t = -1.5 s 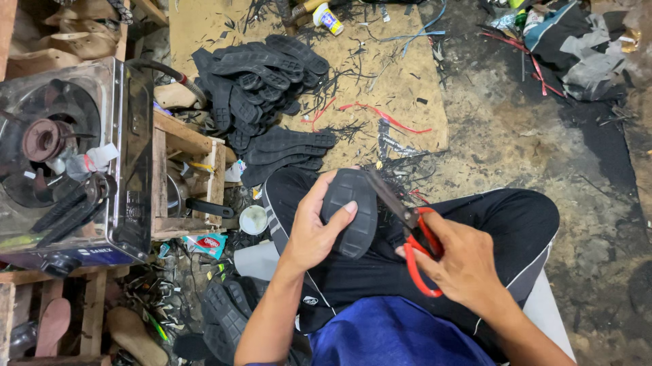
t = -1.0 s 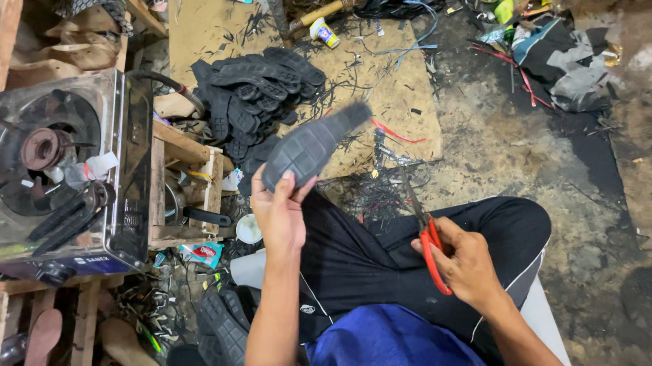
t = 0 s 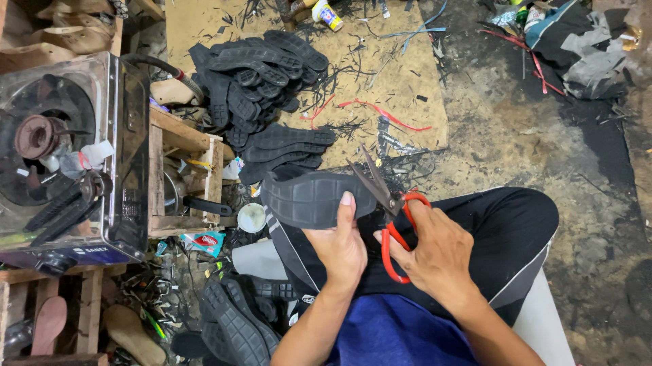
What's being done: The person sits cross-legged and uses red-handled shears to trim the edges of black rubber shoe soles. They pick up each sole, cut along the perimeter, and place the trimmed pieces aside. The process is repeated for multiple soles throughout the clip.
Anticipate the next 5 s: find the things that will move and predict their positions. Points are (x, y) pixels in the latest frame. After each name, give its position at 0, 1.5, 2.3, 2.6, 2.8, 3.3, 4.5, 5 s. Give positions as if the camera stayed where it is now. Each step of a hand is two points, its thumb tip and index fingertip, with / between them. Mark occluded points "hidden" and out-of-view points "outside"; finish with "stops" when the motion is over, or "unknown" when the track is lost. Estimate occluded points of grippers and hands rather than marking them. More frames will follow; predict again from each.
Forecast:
red-handled shears: (392, 211) (400, 220) (411, 221) (416, 218) (415, 220) (410, 226) (431, 184) (418, 191)
black sole with grid tread: (314, 199) (324, 182) (331, 188) (326, 184) (316, 179) (319, 179) (313, 182) (310, 188)
left hand: (347, 199)/(316, 185) (355, 208)/(336, 179) (343, 207)/(338, 178) (333, 194)/(319, 163) (337, 197)/(312, 166) (333, 196)/(324, 172) (320, 192)/(290, 164) (312, 208)/(293, 167)
right hand: (378, 238)/(408, 209) (395, 249)/(414, 216) (405, 249)/(424, 240) (410, 240)/(424, 240) (410, 243)/(426, 242) (405, 255)/(419, 226) (388, 217)/(403, 199) (385, 224)/(396, 203)

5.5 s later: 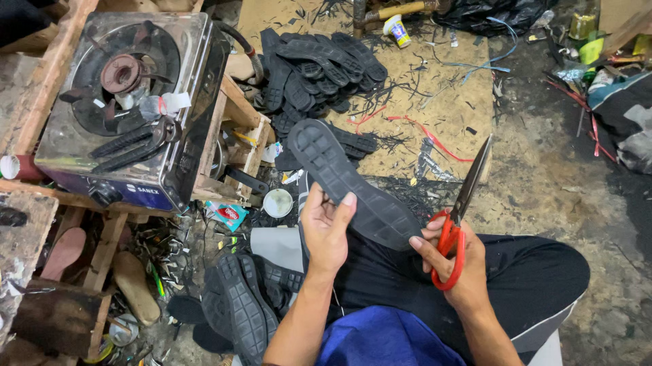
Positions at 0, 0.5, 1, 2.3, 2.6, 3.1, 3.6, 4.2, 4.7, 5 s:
red-handled shears: (455, 216) (426, 234) (437, 235) (513, 252) (479, 247) (461, 236) (458, 232) (435, 239) (475, 229) (453, 232)
black sole with grid tread: (351, 189) (346, 179) (311, 214) (241, 277) stops
black sole with fine tread: hidden hidden hidden hidden hidden hidden (363, 149) (377, 116) (385, 150) (393, 182)
left hand: (352, 197)/(344, 175) (359, 203)/(351, 179) (316, 229)/(305, 207) (362, 236)/(379, 233) (342, 221)/(358, 223) (382, 110)/(391, 103) (363, 163)/(367, 136) (410, 114)/(400, 89) (376, 132)/(382, 121) (376, 164)/(376, 140)
right hand: (415, 241)/(431, 228) (418, 253)/(423, 249) (430, 251)/(424, 244) (515, 256)/(489, 253) (473, 240)/(457, 243) (452, 223)/(443, 227) (448, 217)/(440, 224) (418, 229)/(422, 227) (469, 228)/(453, 222) (441, 241)/(445, 232)

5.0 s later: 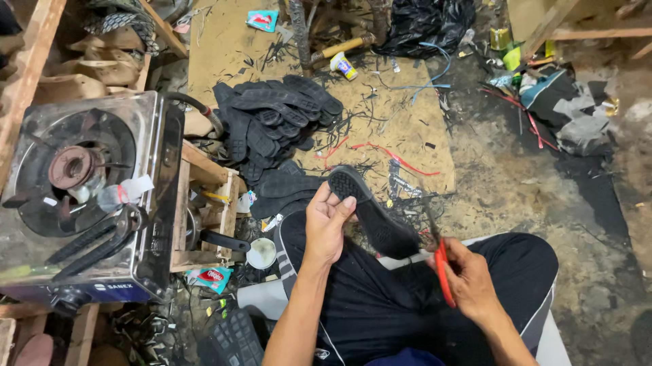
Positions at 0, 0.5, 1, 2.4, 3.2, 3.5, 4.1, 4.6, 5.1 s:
red-handled shears: (439, 247) (422, 240) (422, 238) (446, 248) (465, 243) (436, 249) (410, 235) (412, 243) (426, 246)
black sole with fine tread: (373, 213) (384, 246) (389, 246) (387, 217) (373, 115) (354, 193) (350, 197) (335, 182) (342, 187)
left hand: (353, 199)/(348, 176) (377, 217)/(369, 196) (379, 219)/(376, 195) (370, 218)/(396, 192) (327, 179)/(308, 161) (362, 200)/(345, 173) (366, 211)/(341, 178) (357, 204)/(328, 168) (351, 203)/(331, 165)
right hand: (430, 258)/(432, 248) (418, 266)/(435, 230) (421, 265)/(441, 238) (444, 277)/(468, 246) (453, 257)/(458, 256) (422, 276)/(435, 250) (392, 269)/(425, 229) (397, 278)/(430, 245) (419, 265)/(435, 253)

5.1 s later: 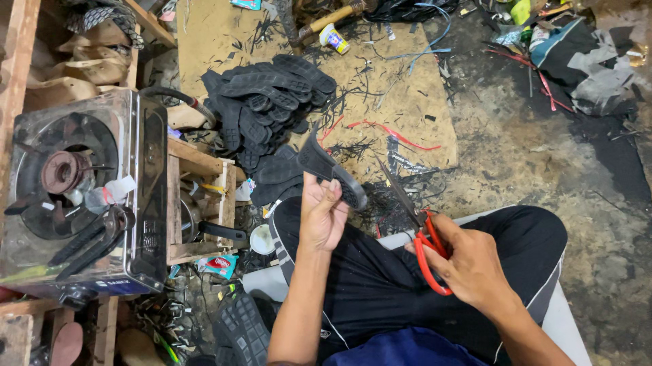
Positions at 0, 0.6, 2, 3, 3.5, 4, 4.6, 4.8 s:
red-handled shears: (420, 226) (410, 220) (400, 228) (396, 229) (398, 233) (406, 231) (396, 228) (395, 228)
black sole with fine tread: (330, 171) (333, 177) (341, 198) (342, 202) (344, 205) (345, 202) (347, 209) (347, 210)
left hand: (340, 188)/(319, 149) (332, 185)/(325, 161) (338, 196)/(319, 168) (345, 201)/(327, 169) (346, 201)/(330, 168) (340, 203)/(329, 172) (345, 203)/(328, 178) (344, 205)/(329, 181)
right hand: (412, 246)/(430, 233) (409, 246)/(426, 226) (389, 266)/(416, 223) (385, 270)/(417, 238) (385, 274)/(415, 237) (398, 271)/(426, 240) (380, 268)/(410, 221) (381, 269)/(410, 226)

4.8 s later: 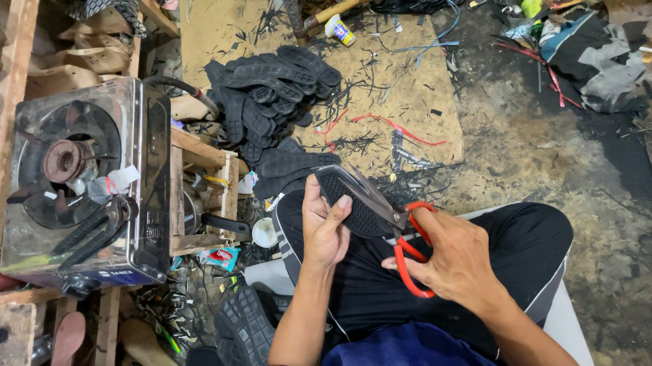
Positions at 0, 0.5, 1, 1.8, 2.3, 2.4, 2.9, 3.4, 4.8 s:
red-handled shears: (399, 223) (403, 228) (404, 223) (442, 224) (452, 235) (454, 236) (456, 229) (447, 240) (412, 220)
black sole with fine tread: (351, 203) (351, 205) (363, 214) (363, 213) (375, 219) (377, 219) (366, 212) (365, 213) (326, 178)
left hand: (349, 199)/(334, 174) (346, 199)/(334, 172) (357, 205)/(351, 184) (366, 212)/(369, 194) (378, 221)/(380, 201) (378, 222)/(380, 202) (368, 209)/(368, 193) (367, 210)/(367, 194) (365, 197)/(352, 174)
right hand: (385, 264)/(415, 221) (397, 267)/(419, 226) (391, 266)/(419, 219) (434, 274)/(456, 224) (456, 283)/(475, 232) (459, 284)/(479, 237) (458, 267)/(468, 225) (444, 278)/(459, 251) (395, 262)/(427, 213)

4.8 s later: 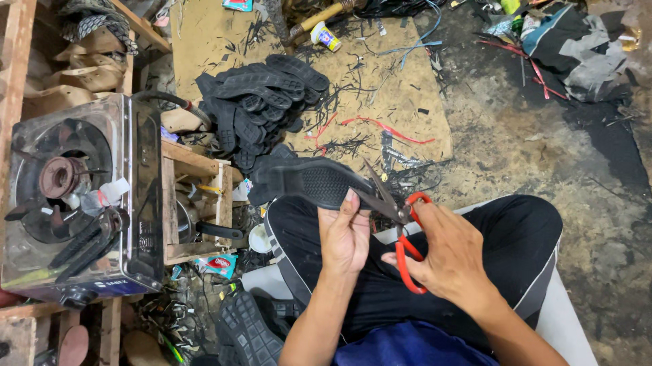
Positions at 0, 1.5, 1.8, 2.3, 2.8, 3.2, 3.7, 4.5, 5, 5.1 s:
red-handled shears: (399, 218) (395, 230) (398, 243) (391, 230) (393, 243) (390, 236) (392, 248) (396, 242) (404, 239) (403, 243)
left hand: (353, 197)/(339, 175) (335, 198)/(322, 171) (327, 189)/(308, 159) (347, 205)/(320, 163) (325, 191)/(317, 162) (341, 203)/(319, 162) (338, 208)/(310, 161) (327, 218)/(314, 163) (334, 201)/(313, 173) (337, 201)/(315, 172)
right hand: (385, 259)/(414, 210) (384, 269)/(410, 233) (391, 278)/(402, 232) (379, 270)/(403, 225) (390, 275)/(405, 252) (383, 275)/(403, 233) (387, 288)/(407, 256) (394, 279)/(406, 262) (404, 277)/(415, 245) (402, 277)/(414, 243)

